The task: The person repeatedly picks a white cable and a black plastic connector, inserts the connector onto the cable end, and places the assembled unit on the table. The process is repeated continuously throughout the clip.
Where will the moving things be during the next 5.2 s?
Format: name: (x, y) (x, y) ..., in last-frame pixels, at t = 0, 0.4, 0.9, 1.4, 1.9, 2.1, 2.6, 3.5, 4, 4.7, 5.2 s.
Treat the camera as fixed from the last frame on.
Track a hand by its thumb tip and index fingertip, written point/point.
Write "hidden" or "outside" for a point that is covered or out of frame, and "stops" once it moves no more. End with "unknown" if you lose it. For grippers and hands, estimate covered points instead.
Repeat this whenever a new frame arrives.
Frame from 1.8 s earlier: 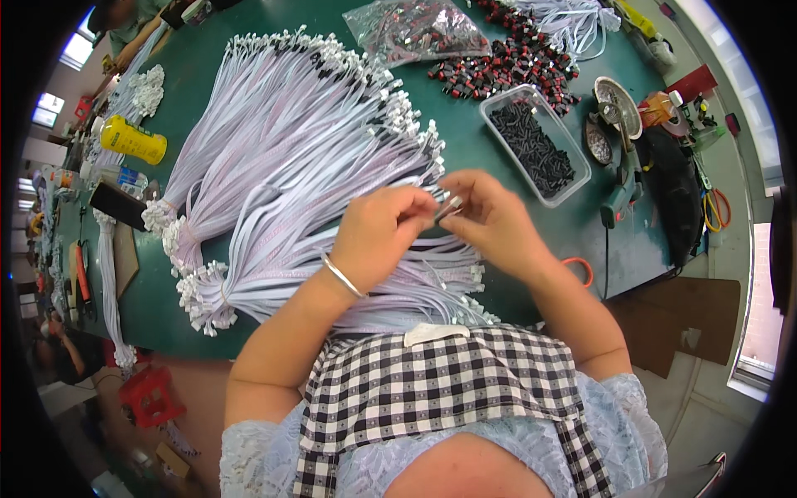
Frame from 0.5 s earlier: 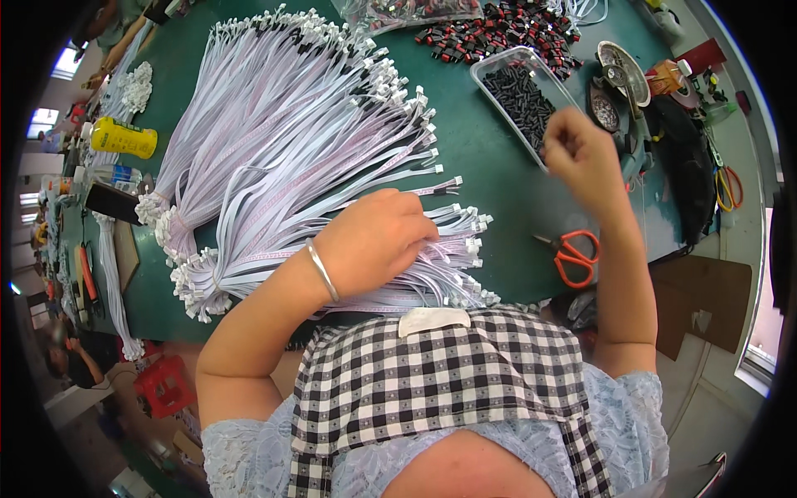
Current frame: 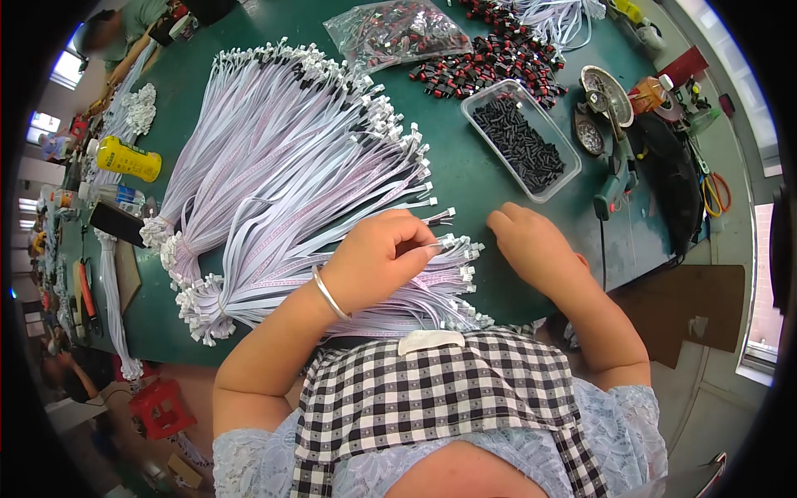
white ribbon cable: (433, 245) (427, 243) (422, 230) (418, 228) (410, 220) (411, 221) (418, 226) (425, 238) (428, 219) hidden hidden
small black connector sleeve: (490, 199) (447, 232) (454, 228) (452, 226) (448, 228) (441, 230) (434, 231) hidden hidden hidden hidden
left hand: (429, 253)/(432, 244) (429, 245)/(430, 251) (424, 240)/(430, 238) (423, 236)/(423, 238) (415, 228)/(418, 230) (416, 228)/(419, 230) (423, 234)/(423, 233) (415, 252)/(424, 227) (407, 220)/(413, 187) (415, 247)/(420, 239) (428, 242)/(433, 229)
right hand: (506, 232)/(500, 226) (457, 234)/(450, 223) (463, 231)/(456, 220) (459, 231)/(455, 221) (454, 233)/(451, 222) (448, 236)/(448, 227) (442, 238)/(441, 227) (445, 240)/(444, 231) (435, 220)/(427, 190) (527, 161)/(526, 159) (520, 160)/(519, 150)

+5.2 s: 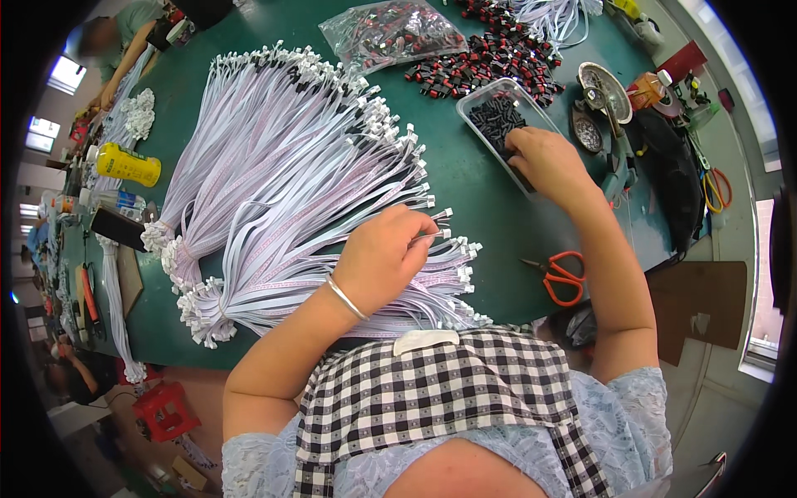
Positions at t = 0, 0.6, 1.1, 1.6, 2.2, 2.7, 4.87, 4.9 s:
white ribbon cable: (436, 234) (414, 239) (406, 230) (406, 228) (399, 222) (403, 226) (409, 232) (408, 231)
small black connector sleeve: hidden hidden (512, 149) (429, 243) (436, 224) (422, 228) stops
left hand: (424, 242)/(429, 229) (411, 243)/(414, 235) (407, 237)/(417, 234) (408, 237)/(411, 240) (403, 229)/(406, 231) (407, 234)/(409, 235) (407, 257)/(407, 223) (405, 256)/(406, 221)
right hand: (517, 159)/(516, 149) (529, 153)/(514, 141) (528, 156)/(518, 145) (440, 250)/(420, 228) (445, 236)/(437, 220) (432, 225)/(432, 218) (430, 222)/(437, 191) (430, 223)/(438, 189)

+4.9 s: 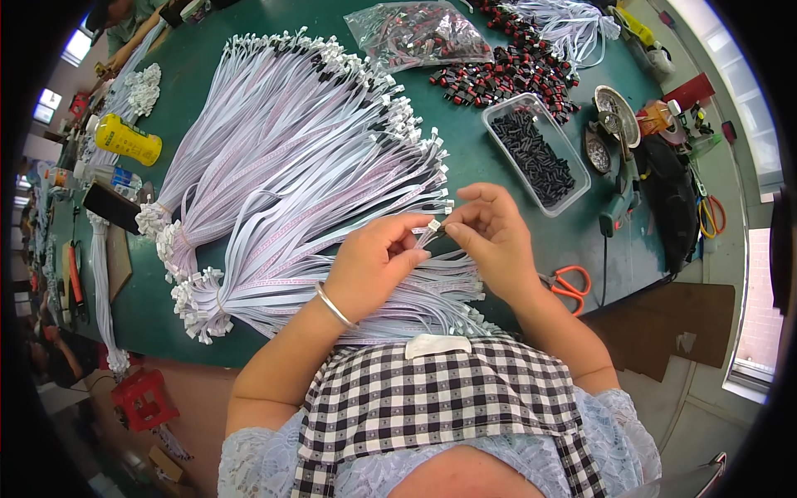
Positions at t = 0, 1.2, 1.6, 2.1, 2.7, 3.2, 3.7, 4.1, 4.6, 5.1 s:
white ribbon cable: (427, 234) (444, 226) (451, 181) hidden hidden hidden hidden hidden hidden hidden
white ribbon cable: hidden hidden hidden hidden (463, 245) (479, 291) (469, 283) (450, 260) (439, 245) (440, 245)
small black connector sleeve: hidden hidden hidden hidden hidden hidden hidden (476, 264) (464, 246) (457, 246)
left hand: (422, 260)/(425, 224) (432, 245)/(435, 206) (428, 193)/(431, 177) (443, 246)/(440, 230) (446, 280)/(448, 266) (474, 287)/(465, 281) (457, 290)/(462, 284) (446, 268)/(447, 258) (440, 260)/(436, 251) (440, 259)/(436, 251)
right hand: (450, 228)/(460, 195) (456, 234)/(462, 180) (468, 192)/(454, 159) (548, 175)/(545, 156) (547, 156)/(549, 149) (540, 206)/(533, 199) (523, 248)/(513, 239) (483, 268)/(481, 257) (474, 251)/(470, 241) (468, 250)/(464, 240)

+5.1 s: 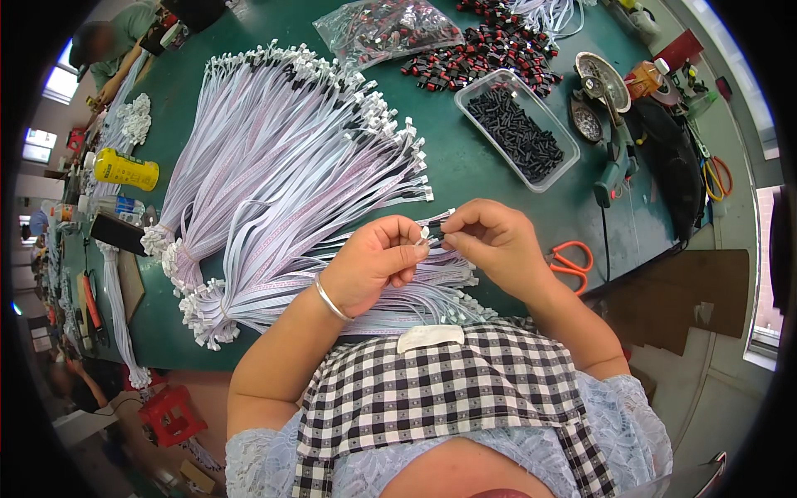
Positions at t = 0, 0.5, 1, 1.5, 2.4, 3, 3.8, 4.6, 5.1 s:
white ribbon cable: (423, 235) (425, 236) (427, 236) (424, 256) (419, 193) hidden hidden hidden hidden
white ribbon cable: hidden hidden hidden hidden hidden hidden (376, 203) (415, 173) hidden
left hand: (424, 249)/(420, 241) (425, 249)/(421, 242) (427, 252)/(422, 242) (405, 280)/(416, 255) (407, 205)/(410, 197) (400, 230)/(400, 227) (369, 210)/(387, 207) (409, 195)/(398, 196) (404, 227)/(408, 201)
right hand: (452, 238)/(447, 229) (447, 241)/(444, 234) (450, 243)/(446, 234) (441, 254)/(434, 221) (522, 154)/(520, 139) (526, 149)/(532, 143) (504, 140)/(503, 130) (438, 169)/(442, 168) (531, 151)/(529, 135)

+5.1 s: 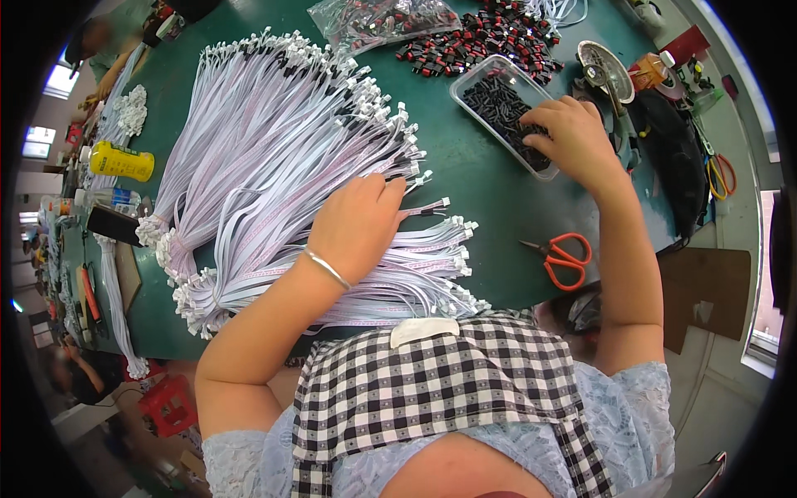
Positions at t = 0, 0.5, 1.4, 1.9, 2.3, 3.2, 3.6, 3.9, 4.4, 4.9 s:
white ribbon cable: hidden hidden (448, 247) (445, 245) (442, 240) (444, 245) (446, 252) (435, 256) (434, 254) (415, 150)
small black connector sleeve: hidden hidden hidden (473, 204) (460, 222) (447, 235) (446, 244) hidden hidden hidden
left hand: (396, 214)/(400, 188) (412, 238)/(421, 227) (440, 254)/(435, 251) (438, 252)/(433, 246) (440, 244)/(432, 240) (435, 252)/(431, 244) (438, 257)/(437, 249) (424, 267)/(431, 243) (425, 264)/(440, 216) (405, 159)/(400, 131)
right hand: (530, 139)/(528, 122) (519, 132)/(528, 128) (482, 233)/(476, 218) (477, 207)/(475, 192) (465, 230)/(462, 215) (460, 240)/(455, 229) (459, 248)/(455, 240) (462, 249)/(456, 241) (453, 256)/(451, 249) (459, 158)/(456, 141)

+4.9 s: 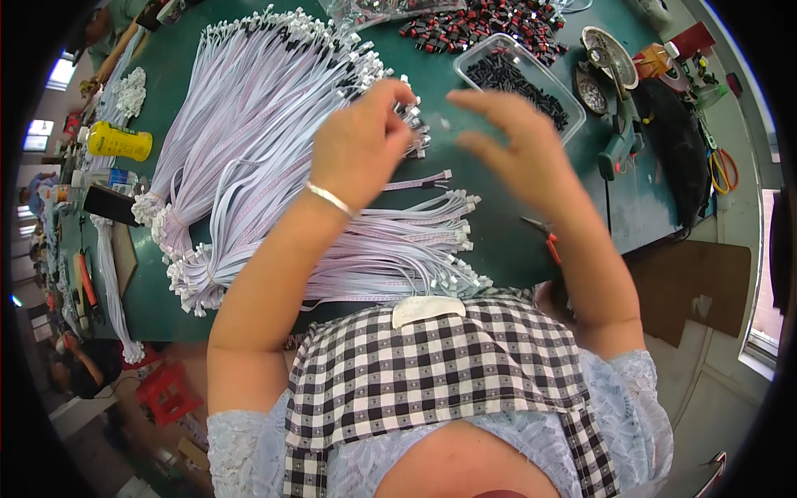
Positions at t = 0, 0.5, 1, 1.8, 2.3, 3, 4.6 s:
white ribbon cable: (417, 122) (399, 113) hidden hidden hidden hidden hidden
small black connector sleeve: hidden hidden hidden hidden (437, 187) (440, 196) (435, 207)
left hand: (407, 131)/(402, 102) (393, 129)/(388, 107) (396, 211)/(405, 202) (433, 208)/(434, 212) (424, 205)/(427, 203) (422, 214)/(424, 207) (424, 217)/(417, 214)
right hand: (462, 130)/(460, 113) (531, 114)/(527, 105) (534, 108)/(534, 100) (436, 184)/(430, 174) (450, 192)/(446, 182) (452, 199)/(445, 190) (450, 210)/(446, 200)

